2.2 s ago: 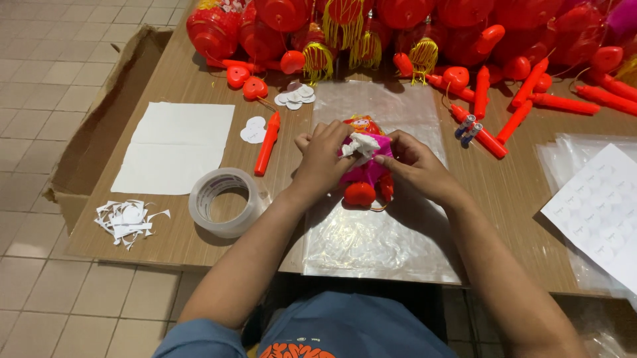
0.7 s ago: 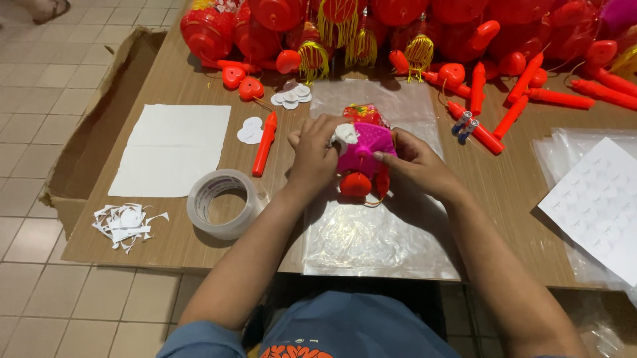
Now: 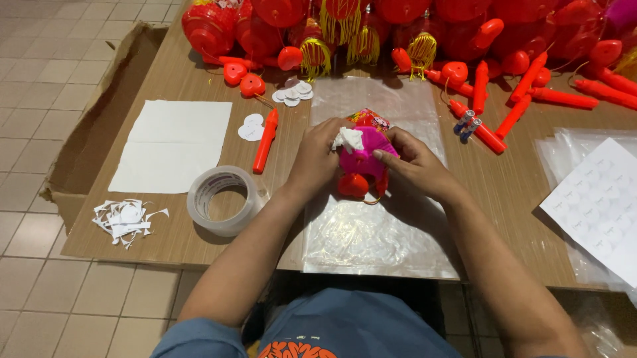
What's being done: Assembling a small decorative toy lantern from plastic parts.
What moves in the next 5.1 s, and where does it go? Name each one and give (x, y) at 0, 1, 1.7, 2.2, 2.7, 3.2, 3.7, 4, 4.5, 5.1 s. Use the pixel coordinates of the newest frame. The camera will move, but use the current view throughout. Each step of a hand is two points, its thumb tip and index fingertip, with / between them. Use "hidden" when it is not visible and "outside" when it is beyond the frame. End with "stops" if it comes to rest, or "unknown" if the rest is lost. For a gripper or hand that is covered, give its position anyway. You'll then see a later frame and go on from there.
red toy lantern with pink roof, yellow tassel and handle: (365, 149) (377, 140) (377, 139) (376, 140) (374, 150) (373, 155) (370, 157) (370, 158) (367, 150) (366, 154)
crumpled white tissue: (348, 139) (339, 131) (340, 129) (339, 120) (366, 141) (367, 135) (362, 141) (360, 139) (350, 123) (357, 129)
left hand: (344, 142)/(360, 131) (327, 139)/(350, 126) (354, 138)/(359, 132) (341, 135)/(330, 113) (354, 153)/(367, 135) (365, 142)/(368, 124) (360, 148)/(360, 123) (355, 145)/(361, 133) (347, 125)/(349, 118) (354, 139)/(352, 134)
right hand: (374, 152)/(373, 146) (392, 136)/(391, 132) (389, 136)/(389, 132) (388, 137)/(387, 131) (379, 146)/(378, 138) (382, 144)/(383, 131) (379, 146)/(381, 131) (378, 146)/(379, 133) (372, 145)/(379, 150) (373, 146)/(379, 154)

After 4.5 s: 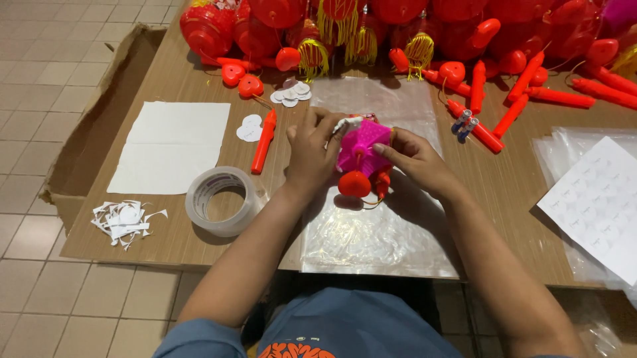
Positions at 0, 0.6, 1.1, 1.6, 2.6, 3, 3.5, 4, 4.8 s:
crumpled white tissue: (347, 124) (355, 130) (364, 150) (352, 139) (357, 141) (349, 135) (341, 132) (328, 131) (363, 146)
left hand: (345, 126)/(347, 119) (352, 139)/(350, 135) (358, 157)/(361, 142) (353, 139)/(355, 133) (358, 140)/(363, 125) (348, 129)/(350, 127) (346, 127)/(340, 127) (330, 116)/(330, 118) (365, 148)/(365, 124)
right hand: (370, 146)/(377, 150) (371, 147)/(377, 155) (373, 153)/(376, 158) (371, 162)/(376, 146) (376, 153)/(368, 147) (369, 166)/(371, 156) (381, 146)/(378, 140) (380, 146)/(377, 137) (378, 149)/(372, 140)

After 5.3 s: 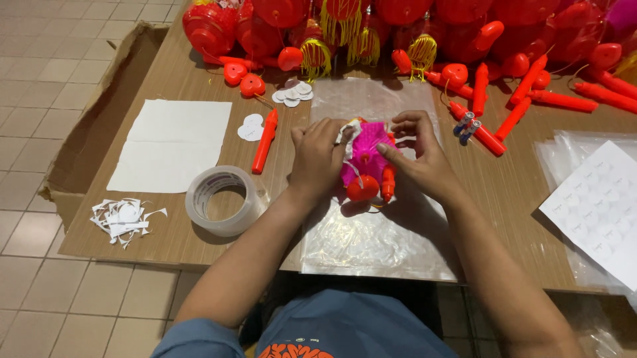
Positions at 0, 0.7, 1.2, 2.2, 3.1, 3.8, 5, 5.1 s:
red toy lantern with pink roof, yellow tassel and handle: (368, 155) (365, 142) (386, 137) (370, 158) (372, 139) (369, 157) (374, 103) (377, 98)
crumpled white tissue: (349, 136) (324, 116) (323, 115) (346, 131) (339, 125) (356, 142) (327, 121) (331, 122)
left hand: (355, 134)/(350, 133) (327, 113)/(323, 117) (325, 115)/(325, 117) (339, 137)/(343, 128) (350, 129)/(340, 123) (355, 149)/(358, 136) (334, 113)/(326, 113) (342, 119)/(332, 116)
right hand: (379, 147)/(395, 121) (379, 149)/(382, 148) (414, 119)/(413, 113) (389, 138)/(382, 132) (387, 139)/(387, 132) (379, 149)/(374, 144) (397, 133)/(397, 129) (400, 130)/(399, 126)

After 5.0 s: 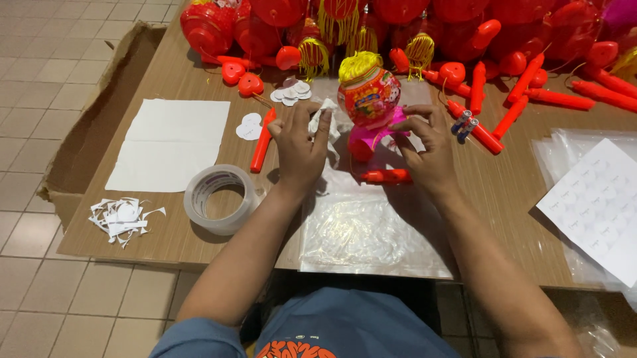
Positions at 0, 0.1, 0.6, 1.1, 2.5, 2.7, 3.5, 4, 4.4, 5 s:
red toy lantern with pink roof, yellow tassel and handle: (371, 101) (374, 96) (377, 93) (387, 92) (435, 96) (437, 97) (413, 115) (441, 97) (389, 124) (377, 126)
crumpled white tissue: (324, 120) (328, 121) (336, 135) (336, 131) (309, 121) (346, 139) (352, 142) (356, 144) (343, 136) (337, 136)
left hand: (331, 112)/(323, 112) (339, 117)/(329, 115) (355, 139)/(354, 134) (351, 130)/(344, 131) (308, 116)/(303, 107) (355, 143)/(355, 119) (367, 177)/(384, 152) (364, 152)/(365, 120) (344, 130)/(339, 127) (342, 145)/(343, 130)
right hand: (394, 132)/(394, 127) (397, 128)/(396, 125) (402, 126)/(403, 125) (378, 157)/(416, 109) (412, 111)/(466, 86) (407, 108)/(467, 86) (395, 117)/(427, 98) (425, 105)/(460, 94) (378, 162)/(407, 111) (380, 167)/(409, 97)

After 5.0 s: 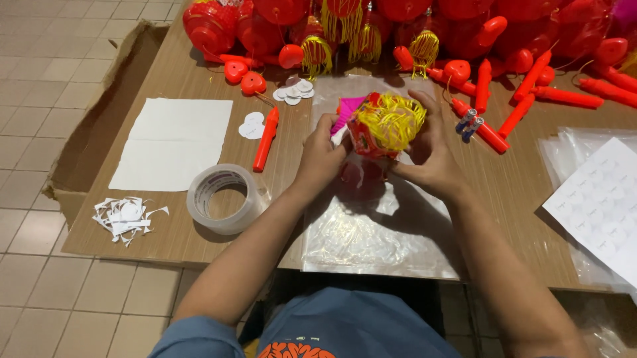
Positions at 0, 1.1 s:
crumpled white tissue: (338, 135) (326, 117)
left hand: (344, 144)/(345, 129) (327, 108)/(323, 108)

